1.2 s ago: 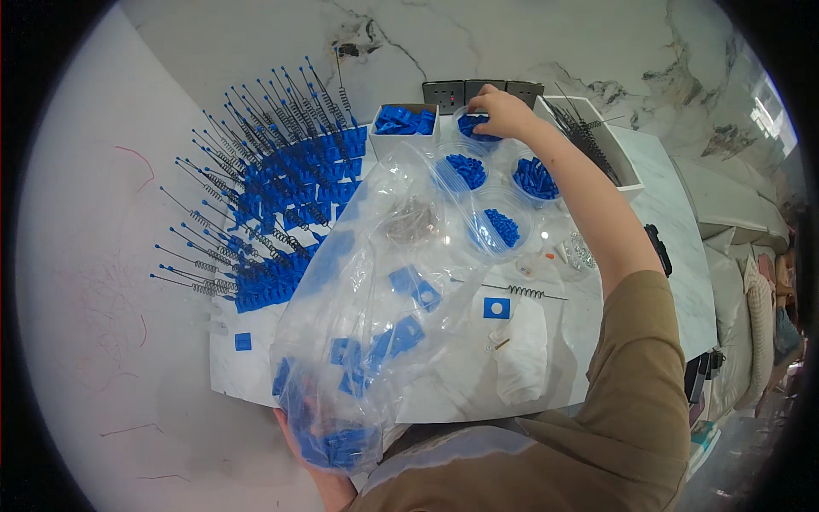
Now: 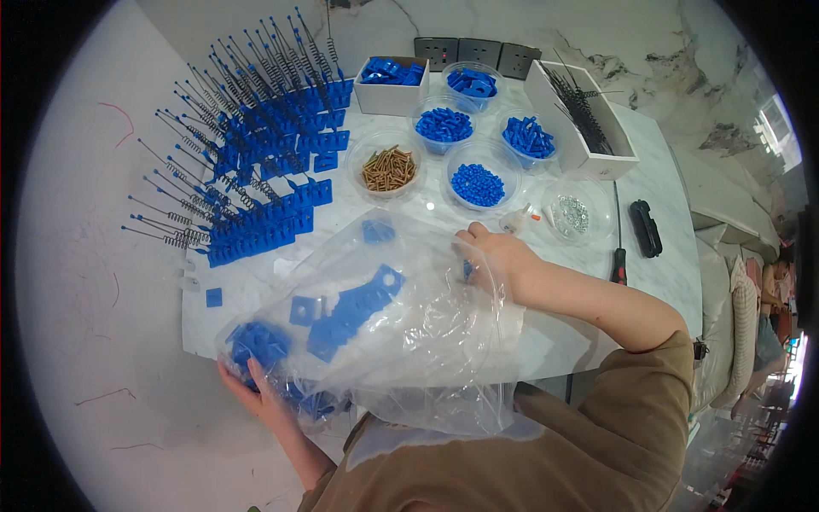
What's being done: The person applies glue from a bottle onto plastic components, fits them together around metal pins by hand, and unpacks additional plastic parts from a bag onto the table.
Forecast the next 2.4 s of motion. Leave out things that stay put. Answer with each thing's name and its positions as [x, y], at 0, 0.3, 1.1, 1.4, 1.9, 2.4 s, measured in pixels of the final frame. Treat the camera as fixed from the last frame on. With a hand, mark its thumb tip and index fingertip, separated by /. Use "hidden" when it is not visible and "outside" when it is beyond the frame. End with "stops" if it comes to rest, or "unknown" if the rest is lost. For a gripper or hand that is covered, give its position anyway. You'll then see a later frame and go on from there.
clear plastic bag of blue parts: [365, 326] [366, 331] [363, 330] [367, 329] [361, 330] [355, 343]
handful of blue square plastic plates: hidden hidden [378, 313] [392, 316] [403, 317] [388, 302]
right hand: [470, 275]/[465, 253] [432, 309]/[424, 294] [406, 298]/[384, 281] [402, 326]/[364, 294] [415, 324]/[392, 301] [402, 321]/[390, 303]

